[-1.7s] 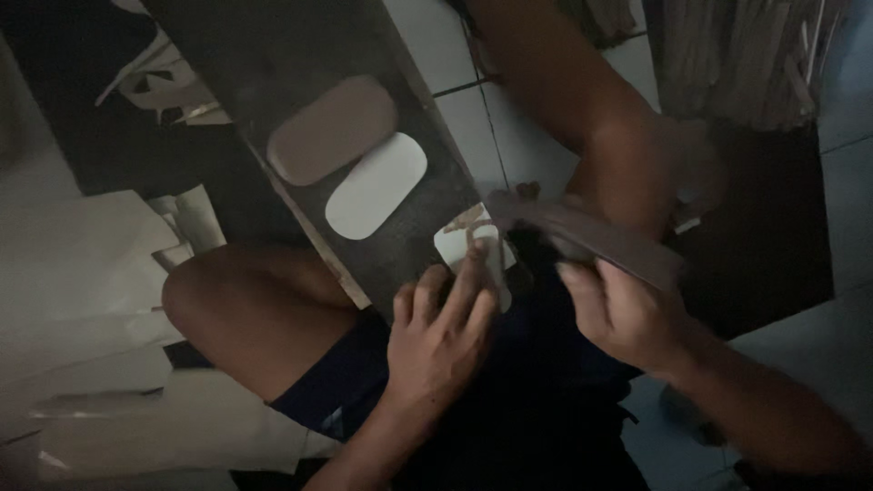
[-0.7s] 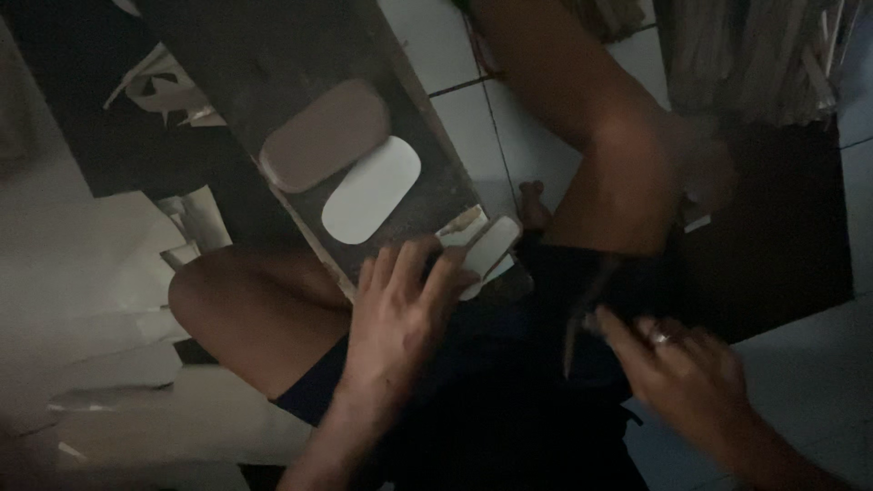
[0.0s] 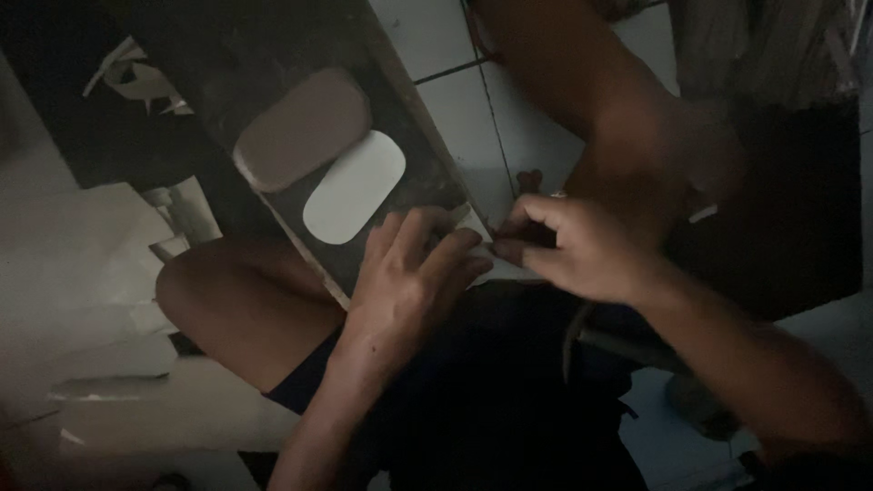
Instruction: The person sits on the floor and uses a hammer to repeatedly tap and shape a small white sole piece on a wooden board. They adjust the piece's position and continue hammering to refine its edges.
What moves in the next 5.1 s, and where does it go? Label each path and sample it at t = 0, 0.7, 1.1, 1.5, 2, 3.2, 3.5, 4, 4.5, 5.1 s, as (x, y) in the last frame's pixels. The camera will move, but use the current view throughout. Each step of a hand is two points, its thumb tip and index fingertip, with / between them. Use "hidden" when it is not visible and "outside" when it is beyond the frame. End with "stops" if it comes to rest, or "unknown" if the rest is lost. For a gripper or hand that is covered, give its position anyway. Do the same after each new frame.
right hand: (499, 255)/(497, 242) (498, 243)/(507, 246) (499, 246)/(502, 245) (502, 246)/(504, 246) (500, 240)/(505, 242) (498, 239)/(497, 239) (514, 245)/(513, 234) (506, 244)/(513, 238) (493, 238)/(501, 238) (502, 247)/(512, 243)

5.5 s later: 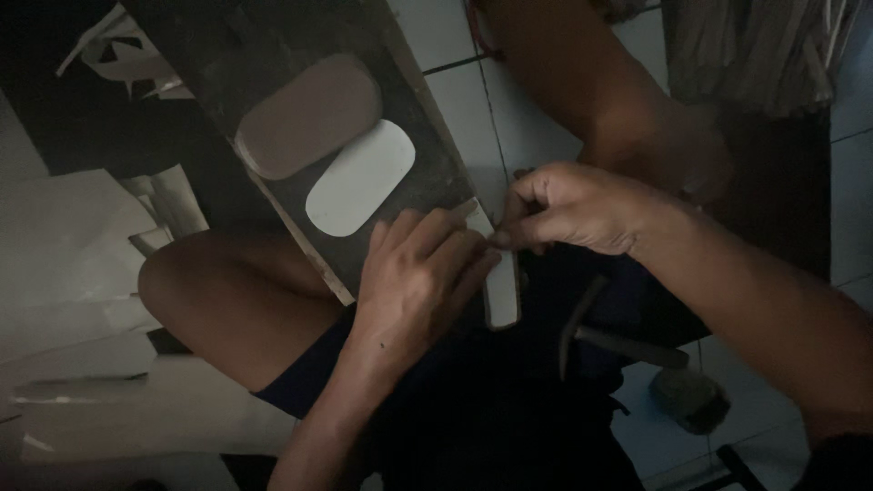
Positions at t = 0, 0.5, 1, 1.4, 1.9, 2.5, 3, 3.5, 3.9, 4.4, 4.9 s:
hammer: (607, 341) (607, 341) (607, 341) (607, 341) (607, 341) (607, 341) (607, 341) (607, 341) (607, 341) (607, 341) (605, 266)
small narrow white sole piece with brown edging: (501, 285) (495, 281) (488, 281) (489, 280) (489, 279) (495, 268) (498, 265) (479, 254) (479, 259) (483, 264) (478, 249)
left hand: (491, 258)/(477, 246) (489, 259)/(478, 247) (489, 259)/(474, 245) (486, 262)/(483, 245) (482, 266)/(486, 247) (479, 277)/(491, 256) (476, 282)/(487, 260) (467, 271)/(454, 240) (466, 280)/(468, 244) (475, 281)/(455, 252) (467, 288)/(474, 257)
right hand: (495, 241)/(502, 240) (503, 240)/(506, 235) (511, 241)/(520, 239) (514, 248)/(523, 238) (509, 244)/(521, 242) (516, 246)/(525, 238) (513, 243)/(528, 232) (498, 259)/(492, 235) (492, 262)/(484, 239) (576, 334)/(591, 282) (570, 288)/(578, 284)

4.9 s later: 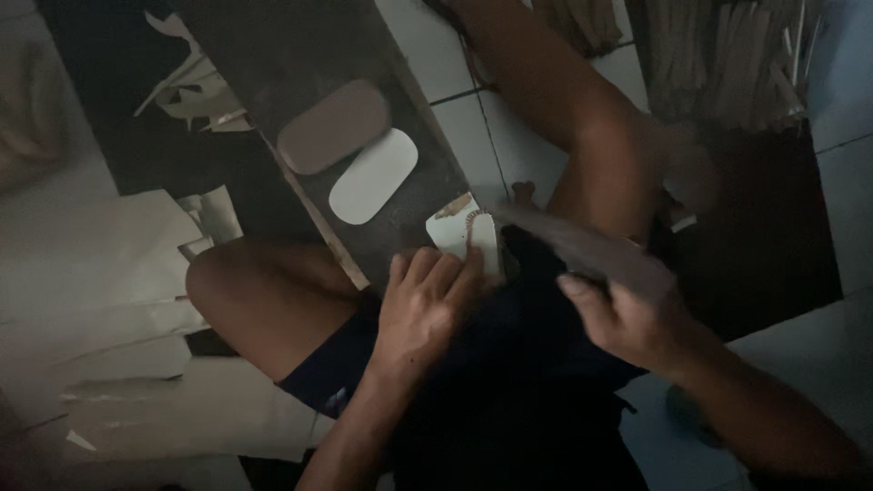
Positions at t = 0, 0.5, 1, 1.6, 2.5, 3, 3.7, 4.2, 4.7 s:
hammer: (593, 256) (542, 234) (532, 239) (533, 208) (524, 208) (545, 216) (569, 228) (599, 299) (619, 345)
small narrow white sole piece with brown edging: (483, 248) (490, 243) (496, 249) (471, 227) (476, 226) (473, 224) (489, 223) (578, 257) (802, 203)
left hand: (473, 284)/(479, 255) (472, 287)/(477, 264) (478, 274)/(468, 258) (490, 279)/(482, 247) (493, 274)/(488, 234) (491, 274)/(492, 237) (483, 276)/(500, 241) (578, 268)/(581, 257) (418, 247)/(406, 207)
right hand: (564, 281)/(571, 280) (523, 263)/(530, 249) (531, 269)/(534, 250) (526, 233)/(538, 209) (516, 222)/(521, 181) (513, 231)/(518, 200) (561, 256)/(565, 224) (602, 319)/(607, 275) (786, 218)/(771, 217)

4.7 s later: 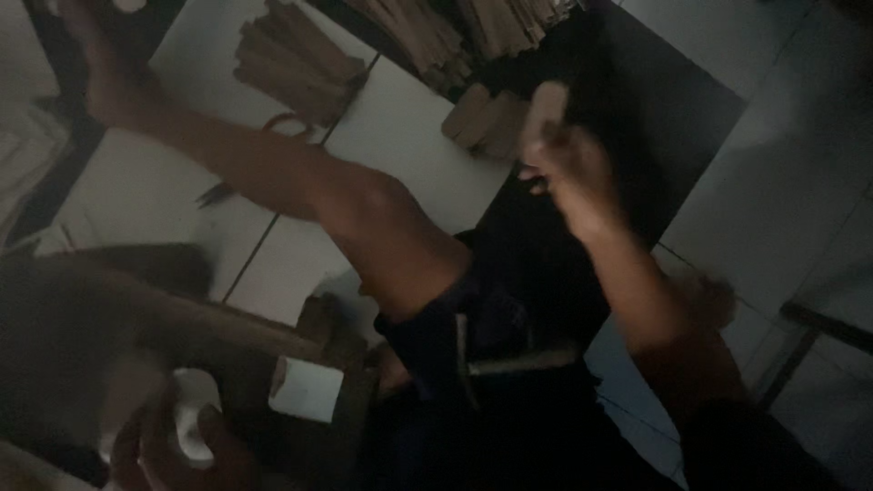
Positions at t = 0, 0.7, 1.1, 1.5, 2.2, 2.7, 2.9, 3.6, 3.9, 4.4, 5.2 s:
wide white oval sole piece: (195, 413) (195, 413) (195, 413) (221, 389) (282, 390) (292, 392) (307, 380) (345, 403) (356, 401) (309, 413) (317, 406)
long dark wooden board: (130, 361) (130, 361) (130, 361) (130, 361) (130, 361) (130, 361) (130, 361) (150, 388) (152, 377) (103, 415) (103, 415)
left hand: (246, 429)/(207, 411) (182, 397)/(155, 385) (202, 416)/(152, 401) (231, 424)/(200, 408) (197, 406)/(136, 391) (285, 422)/(244, 402) (323, 406)/(281, 383) (248, 453)/(190, 453) (250, 444)/(195, 438) (290, 456)/(249, 448) (312, 439)/(293, 418)
right hand: (538, 145)/(541, 142) (462, 267)/(450, 229) (417, 294)/(397, 259) (386, 340)/(354, 311) (279, 372)/(288, 354) (324, 358)/(288, 353) (315, 364)/(286, 360) (351, 384)/(327, 340) (357, 388)/(336, 344) (319, 385)/(292, 358) (318, 389)/(311, 389)

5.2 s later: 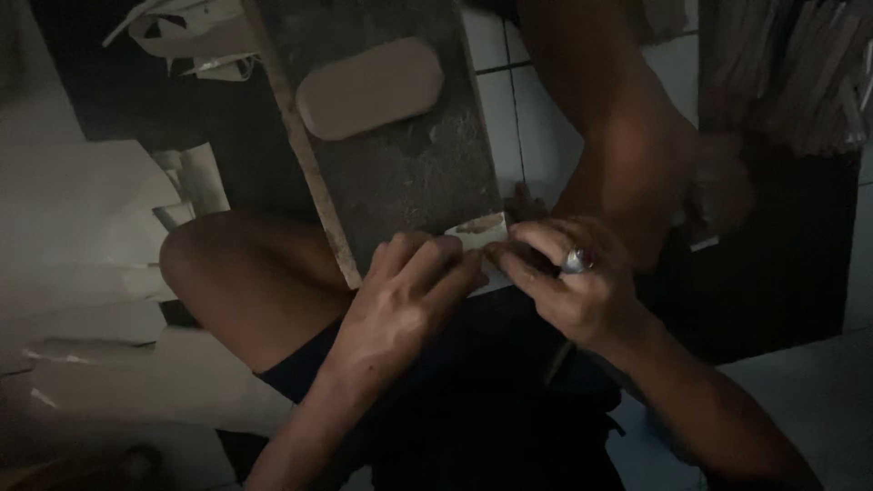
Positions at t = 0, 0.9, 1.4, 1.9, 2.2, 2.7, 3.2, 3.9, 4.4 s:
wide white oval sole piece: (488, 267) (505, 248) (512, 251) (507, 282) (506, 281) (502, 282) (504, 286) stops
left hand: (468, 289)/(477, 259) (476, 279)/(490, 251) (482, 273)/(494, 253) (469, 273)/(486, 261) (484, 281)/(484, 253) (483, 272)/(480, 251) stops
right hand: (501, 256)/(500, 251) (510, 224)/(505, 230) (526, 228)/(536, 201) (505, 264)/(507, 259) (508, 270)/(514, 259) (507, 269)/(508, 266) (498, 266)/(502, 268) (501, 262)/(505, 265) (501, 259)/(506, 264)

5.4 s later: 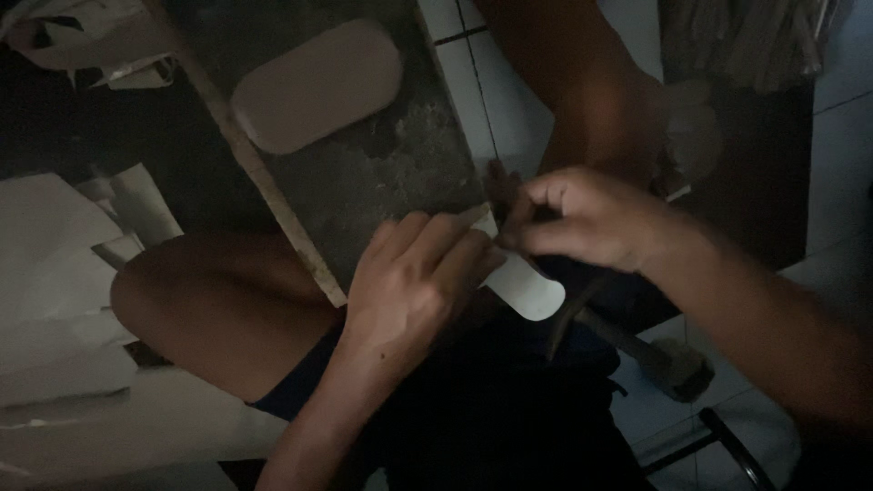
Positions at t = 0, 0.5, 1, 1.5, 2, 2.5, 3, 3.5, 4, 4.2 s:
hammer: (606, 331) (606, 331) (606, 331) (606, 331) (606, 331) (606, 331) (601, 305) (604, 302) (635, 328) (635, 328)
wide white oval sole piece: (511, 276) (513, 283) (515, 285) (519, 287) (513, 294) (506, 293) (514, 285) (515, 287) stops
left hand: (485, 255)/(481, 239) (494, 263)/(483, 250) (499, 261)/(492, 251) (500, 268)/(499, 251) (496, 265)/(502, 255) (502, 264)/(496, 250) (503, 260)/(493, 248) (503, 262)/(496, 249) (495, 271)/(515, 243) (499, 264)/(517, 240)
right hand: (507, 244)/(508, 244) (514, 247)/(518, 247) (516, 249)/(518, 244) (517, 255)/(519, 248) (511, 255)/(515, 253) (521, 256)/(520, 249) (584, 335)/(612, 334) (587, 310)/(595, 284) (516, 261)/(528, 266) (518, 251)/(524, 256)

